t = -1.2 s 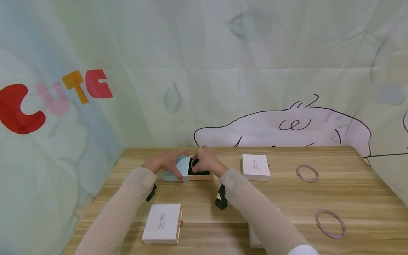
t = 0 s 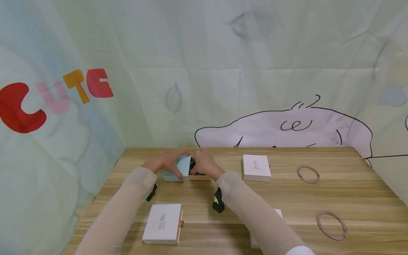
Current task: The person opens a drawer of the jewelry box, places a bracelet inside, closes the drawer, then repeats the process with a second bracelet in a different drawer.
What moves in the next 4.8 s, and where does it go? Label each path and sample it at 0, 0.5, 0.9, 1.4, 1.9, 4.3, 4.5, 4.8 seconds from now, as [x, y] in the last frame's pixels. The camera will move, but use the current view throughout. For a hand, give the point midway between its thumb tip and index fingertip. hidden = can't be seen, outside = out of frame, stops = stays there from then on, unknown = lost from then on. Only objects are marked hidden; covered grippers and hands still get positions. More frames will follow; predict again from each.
right hand: [185, 168] [185, 169] [185, 169] [185, 167] [188, 159] unknown

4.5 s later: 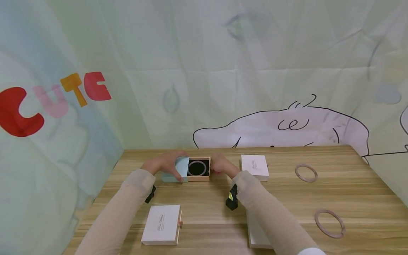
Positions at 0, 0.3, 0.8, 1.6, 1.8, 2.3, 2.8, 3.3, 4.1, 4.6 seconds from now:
right hand: [206, 167] [206, 168] [205, 167] [200, 167] [199, 168] [198, 168] [197, 168] [195, 168] [193, 168] [190, 169]

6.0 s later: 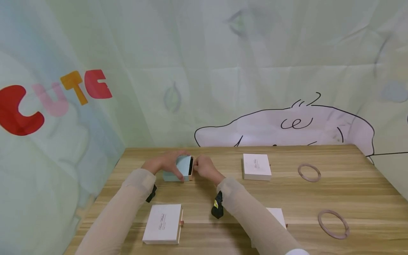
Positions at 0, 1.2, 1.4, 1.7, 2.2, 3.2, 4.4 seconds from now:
left hand: [181, 166] [180, 166] [180, 166] [180, 166] [180, 166] [185, 162] [214, 174]
right hand: [187, 167] [185, 168] [185, 168] [184, 169] [184, 170] [193, 168] [224, 175]

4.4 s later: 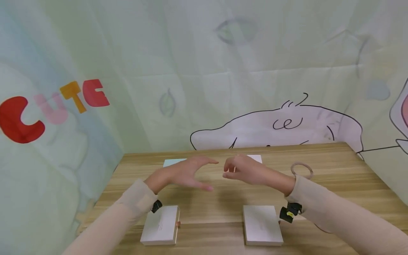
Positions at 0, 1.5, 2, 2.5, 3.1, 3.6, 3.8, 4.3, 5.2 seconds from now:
left hand: [208, 174] [248, 205] [255, 212] [261, 218] [261, 220] stops
right hand: [217, 174] [264, 197] [272, 209] [270, 217] [267, 219] [267, 219] [268, 220] stops

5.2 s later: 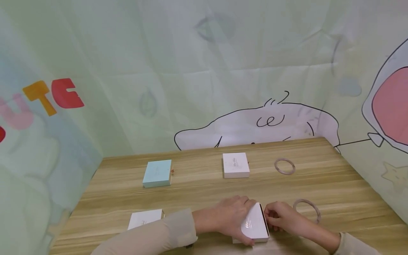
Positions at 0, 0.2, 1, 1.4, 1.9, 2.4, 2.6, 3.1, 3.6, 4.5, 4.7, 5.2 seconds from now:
white jewelry box drawer: [265, 221] [265, 221] [266, 221] [267, 222] [267, 222] [267, 222] [268, 222] [269, 222] [270, 222] stops
right hand: [257, 218] [257, 219] [258, 218] [259, 219] [261, 219] [263, 219] [264, 218] [265, 218] [267, 218] [270, 218] stops

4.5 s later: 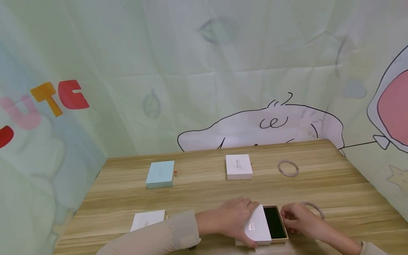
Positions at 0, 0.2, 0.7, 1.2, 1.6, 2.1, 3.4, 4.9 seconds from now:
right hand: [273, 220] [274, 220] [275, 220] [277, 220] [279, 220] [281, 220] [285, 221] [289, 209]

